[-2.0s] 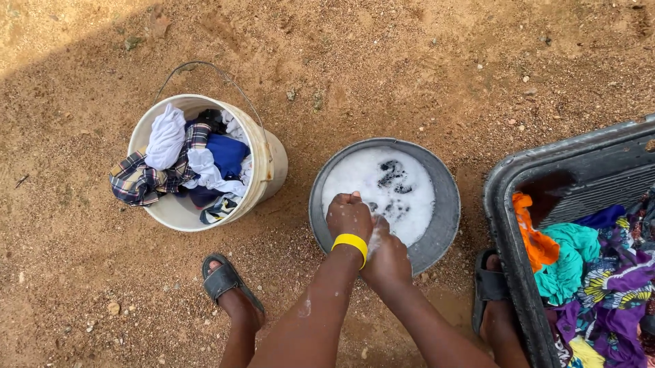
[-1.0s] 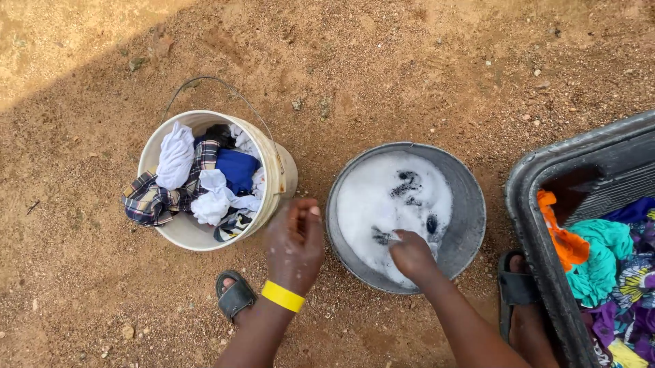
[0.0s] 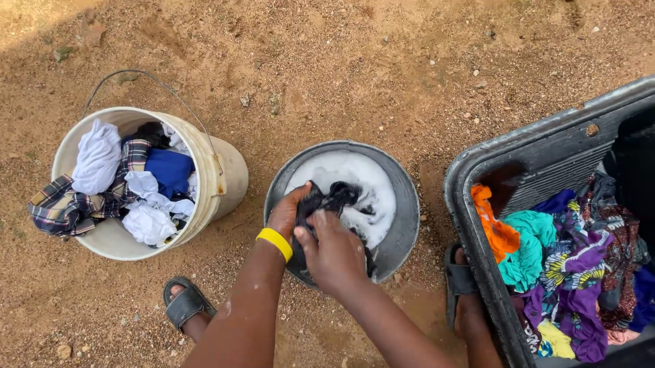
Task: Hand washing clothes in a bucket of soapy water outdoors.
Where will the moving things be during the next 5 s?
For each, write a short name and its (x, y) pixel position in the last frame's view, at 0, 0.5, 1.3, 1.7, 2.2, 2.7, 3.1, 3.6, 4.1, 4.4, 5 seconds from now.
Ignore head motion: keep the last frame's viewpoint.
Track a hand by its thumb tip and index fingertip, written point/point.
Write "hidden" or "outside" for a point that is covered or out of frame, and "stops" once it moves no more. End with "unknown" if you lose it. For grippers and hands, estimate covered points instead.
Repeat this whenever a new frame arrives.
red, white and navy garment: (327, 210) (340, 227) (360, 218) (357, 208) (321, 190) stops
small pinkish-white cloth: hidden hidden hidden hidden (347, 212) (355, 193) (344, 197) (328, 207) (350, 210) (335, 181) (347, 212)
left hand: (302, 182)/(315, 183) (343, 194)/(329, 190) (335, 210)/(340, 214) (347, 180)/(322, 160) (333, 221)/(331, 218) (354, 211)/(351, 207) (315, 179)/(327, 192) (328, 192)/(342, 197) (339, 185)/(348, 192) (324, 178)/(318, 181) (343, 185)/(354, 181)
right hand: (304, 221)/(317, 215) (365, 217)/(361, 186) (353, 229)/(346, 226) (365, 235)/(379, 228) (362, 187)/(359, 187) (361, 193)/(366, 199) (372, 176)/(379, 179) (317, 211)/(328, 209) (361, 163)/(367, 180) (336, 173)/(335, 169) (348, 174)/(345, 196)

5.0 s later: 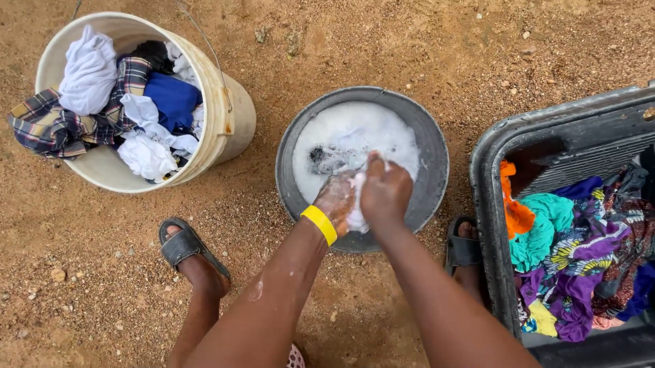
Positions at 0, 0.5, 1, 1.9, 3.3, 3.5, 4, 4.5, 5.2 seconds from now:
small pinkish-white cloth: (358, 199) (383, 179) (376, 170) (175, 109) stops
small bluish-white cloth: hidden hidden hidden hidden (344, 142) (323, 207) (334, 207) (332, 151) (321, 181)
left hand: (358, 169)/(370, 166) (363, 167)/(359, 168) (350, 213)/(355, 190) (294, 189)/(334, 179) (317, 178)/(325, 170) (312, 173)/(344, 177) (330, 179)/(346, 206) (307, 174)/(328, 172) (319, 174)/(337, 192)
right hand: (370, 161)/(363, 183) (378, 172)/(367, 163) (396, 139)/(379, 164) (351, 124)/(355, 121) (349, 160)/(356, 155) (306, 209)/(315, 222) (330, 184)/(333, 203) (346, 162)/(349, 158) (295, 193)/(307, 214)

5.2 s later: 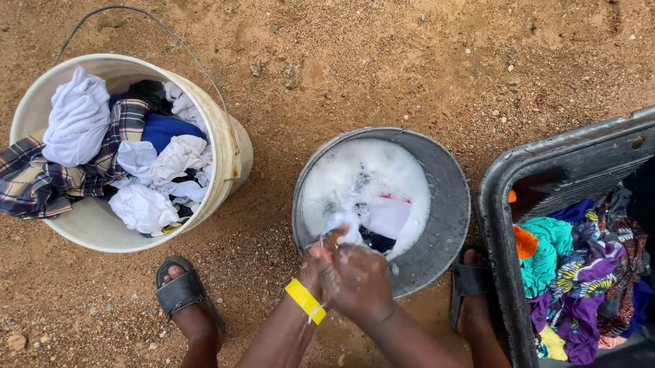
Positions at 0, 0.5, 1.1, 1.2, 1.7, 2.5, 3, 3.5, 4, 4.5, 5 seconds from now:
small bluish-white cloth: (343, 230) (348, 179) (369, 270) (372, 266) (400, 213) (226, 189) (141, 171) stops
small cream-white cloth: hidden hidden hidden hidden hidden hidden hidden (348, 273) (354, 247) (381, 164) (335, 281)
left hand: (336, 219)/(356, 237) (339, 227)/(333, 211) (363, 240)/(367, 247) (368, 240)/(372, 247) (384, 264)/(362, 222) (334, 285)/(355, 264) (302, 249)/(348, 237) (335, 240)/(364, 238) (350, 242)/(364, 234) (333, 232)/(336, 212) (320, 230)/(353, 231)
right hand: (320, 249)/(331, 269) (350, 188)/(362, 178) (368, 242)/(362, 244) (375, 240)/(370, 242) (391, 199)/(391, 190) (269, 163)/(255, 157) (336, 196)/(354, 184) (345, 293)/(346, 272) (357, 248)/(351, 252) (392, 159)/(389, 165) (325, 295)/(322, 291)

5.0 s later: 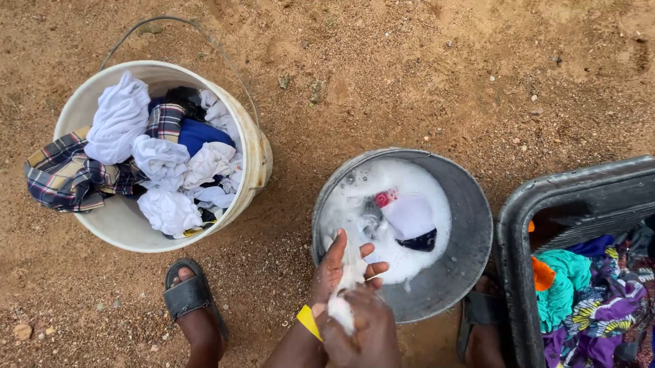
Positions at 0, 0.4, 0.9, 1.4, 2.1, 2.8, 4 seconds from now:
small cream-white cloth: (346, 286) (382, 271) (454, 322) (439, 275) (403, 232) (292, 220) (105, 193)
left hand: (333, 235)/(363, 238) (368, 253)/(364, 243) (434, 245)/(433, 267) (432, 301)/(422, 266) (390, 225)/(402, 226) (290, 231)/(287, 209) (375, 242)/(380, 252)
right hand: (337, 299)/(334, 295) (374, 269)/(368, 265) (454, 280)/(416, 263) (430, 242)/(420, 228) (408, 217)/(400, 221) (406, 247)/(391, 248) (383, 243)/(374, 275)

